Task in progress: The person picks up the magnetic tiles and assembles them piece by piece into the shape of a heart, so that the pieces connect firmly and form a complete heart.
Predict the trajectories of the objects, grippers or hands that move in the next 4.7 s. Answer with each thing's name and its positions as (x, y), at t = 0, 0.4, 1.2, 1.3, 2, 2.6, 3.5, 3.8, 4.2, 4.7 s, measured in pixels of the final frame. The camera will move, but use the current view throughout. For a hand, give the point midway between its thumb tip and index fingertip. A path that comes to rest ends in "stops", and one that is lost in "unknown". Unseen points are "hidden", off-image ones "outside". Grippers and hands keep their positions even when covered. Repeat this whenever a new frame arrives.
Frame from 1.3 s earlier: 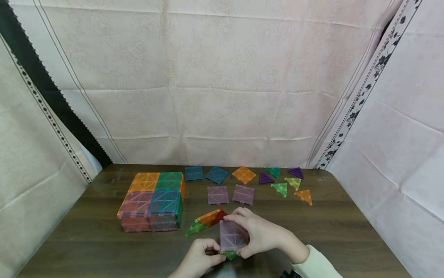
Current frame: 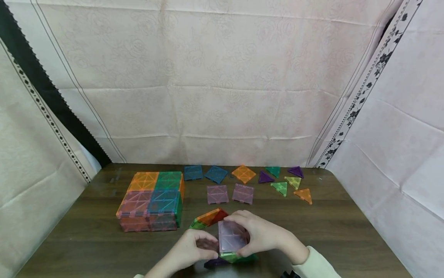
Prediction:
pink square magnetic tile: (243, 194) (243, 194) (243, 194) (243, 194) (243, 194) (243, 194) (242, 193) (242, 193) (245, 197) (254, 219)
green-orange-red tile trapezoid: (207, 219) (208, 218) (212, 218) (213, 219) (220, 224) (219, 224) (215, 224) stops
left hand: (216, 247) (201, 219) (211, 221) (214, 223) (225, 226) (226, 225) (227, 225) (227, 225) (225, 225) (223, 225)
right hand: (227, 235) (228, 235) (228, 236) (228, 236) (229, 235) (229, 231) (238, 187) (237, 192) (241, 196) (251, 215)

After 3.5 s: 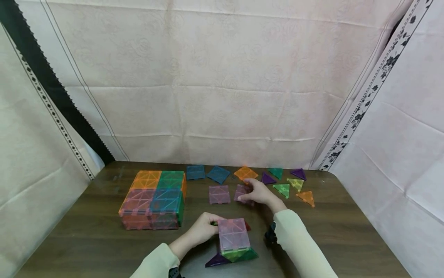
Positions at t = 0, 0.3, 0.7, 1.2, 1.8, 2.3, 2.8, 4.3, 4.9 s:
pink square magnetic tile: (234, 234) (234, 234) (234, 234) (234, 234) (233, 233) (238, 233) (244, 233) stops
pink square magnetic tile: (243, 194) (243, 194) (247, 198) (256, 220) (252, 234) (256, 234) (262, 234) stops
pink square magnetic tile: (219, 195) (219, 195) (219, 195) (219, 195) (219, 195) (219, 195) (219, 195) (222, 199) (217, 211)
purple and green tile trapezoid: (232, 256) (232, 256) (232, 256) (232, 256) (233, 255) (237, 254) (243, 255) stops
left hand: (228, 226) (228, 226) (226, 225) (224, 225) (224, 225) (220, 220) (222, 195) (219, 197) (216, 208)
right hand: (240, 188) (238, 193) (243, 197) (252, 216) (246, 233) (248, 233) (254, 233) stops

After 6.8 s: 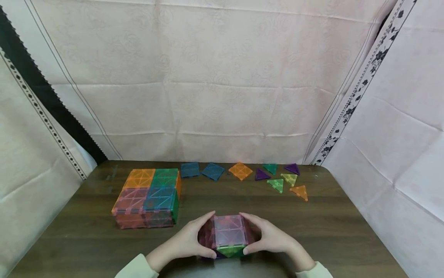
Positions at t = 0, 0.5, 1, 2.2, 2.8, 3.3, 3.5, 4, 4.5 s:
pink square magnetic tile: (230, 230) (229, 231) (228, 230) (224, 236) (210, 251) (178, 257) (164, 258) (137, 258) (136, 248)
pink square magnetic tile: (248, 231) (249, 233) (247, 231) (245, 234) (233, 239) (202, 242) (189, 243) (164, 240) (162, 234)
pink square magnetic tile: (207, 233) (207, 236) (206, 233) (202, 235) (188, 242) (156, 246) (141, 246) (114, 247) (115, 235)
green-orange-red tile trapezoid: hidden hidden hidden (222, 219) (210, 228) (178, 235) (164, 235) (138, 234) (138, 226)
left hand: (215, 231) (210, 235) (209, 233) (202, 220) (189, 230) (156, 239) (140, 237) (113, 236) (113, 230)
right hand: (241, 228) (242, 225) (239, 221) (238, 226) (229, 227) (198, 233) (185, 233) (160, 229) (160, 225)

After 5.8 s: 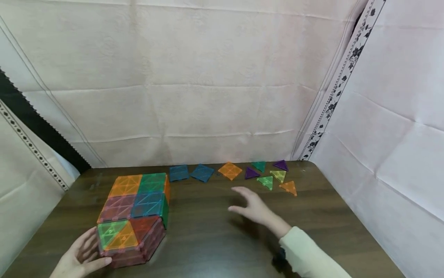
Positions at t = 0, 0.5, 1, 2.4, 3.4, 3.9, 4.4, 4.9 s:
orange triangle magnetic tile: (289, 187) (288, 185) (287, 184) (239, 190) (216, 204) (214, 204) (213, 206) (212, 208)
left hand: (101, 239) (101, 239) (100, 239) (193, 193) (216, 203) (211, 202) stops
right hand: (228, 198) (272, 181) (282, 183) (236, 188) (215, 203) (247, 175) (261, 174) (262, 182)

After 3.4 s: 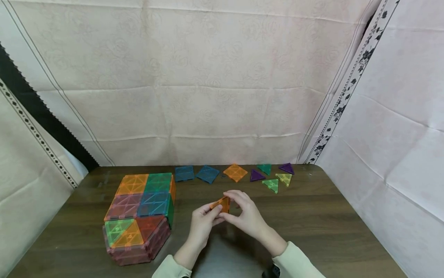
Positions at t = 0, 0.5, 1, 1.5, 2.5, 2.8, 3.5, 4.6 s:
orange triangle magnetic tile: (222, 205) (219, 205) (218, 207) (218, 209) (220, 213) (221, 218) (219, 221) (213, 217)
light green triangle magnetic tile: (272, 184) (272, 184) (271, 181) (268, 185) (232, 201) (227, 206) (226, 207) (220, 202)
right hand: (221, 204) (253, 177) (266, 177) (267, 185) (228, 201) (223, 206) (222, 206) (251, 171)

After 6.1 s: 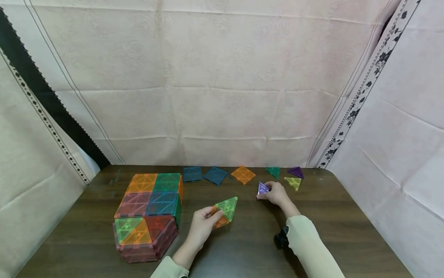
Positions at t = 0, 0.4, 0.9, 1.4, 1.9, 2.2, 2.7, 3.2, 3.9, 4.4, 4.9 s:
orange triangle magnetic tile: (219, 220) (220, 222) (219, 222) (217, 221) (209, 216) (206, 214) (204, 213) (204, 213) (204, 213) (204, 212) (209, 215)
light green triangle magnetic tile: (228, 207) (228, 209) (228, 211) (226, 215) (221, 210) (218, 207) stops
purple triangle magnetic tile: (263, 191) (254, 203) (241, 215) (237, 216) (230, 210) (227, 207) stops
yellow triangle magnetic tile: (294, 182) (294, 182) (294, 182) (294, 182) (294, 182) (294, 182) (294, 182) (289, 182) (288, 185) (281, 191) (258, 188)
left hand: (222, 211) (222, 212) (221, 215) (219, 217) (214, 214) (210, 212) (208, 211) (208, 212) (208, 211) (210, 209) (208, 198)
right hand: (260, 191) (254, 199) (242, 211) (237, 213) (231, 206) (242, 193) (277, 176) (283, 183) (288, 183) (281, 188) (257, 187)

